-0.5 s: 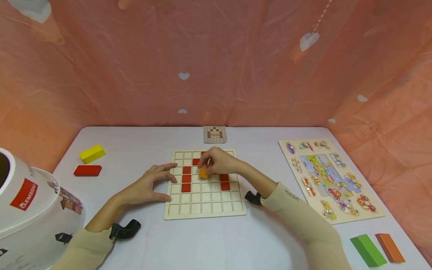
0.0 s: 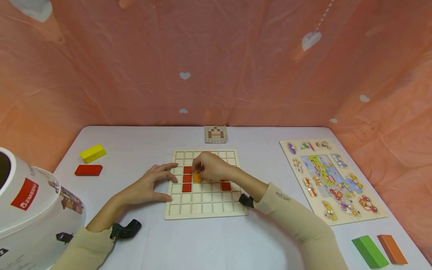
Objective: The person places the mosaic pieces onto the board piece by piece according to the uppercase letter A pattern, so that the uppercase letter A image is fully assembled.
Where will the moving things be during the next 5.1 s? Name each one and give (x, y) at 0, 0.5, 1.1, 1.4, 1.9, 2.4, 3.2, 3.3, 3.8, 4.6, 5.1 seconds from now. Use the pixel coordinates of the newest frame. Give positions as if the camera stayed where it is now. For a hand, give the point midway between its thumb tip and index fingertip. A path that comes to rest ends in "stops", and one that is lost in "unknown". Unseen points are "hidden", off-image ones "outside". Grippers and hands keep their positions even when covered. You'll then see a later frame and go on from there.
orange square mosaic tile: (269, 192) (269, 192) (269, 192) (269, 191) (269, 191) (224, 173) (207, 178) stops
right hand: (194, 175) (199, 172) (259, 187) (263, 192) (262, 191) (221, 175) (204, 176) (204, 176) (214, 179) (257, 203) (258, 204)

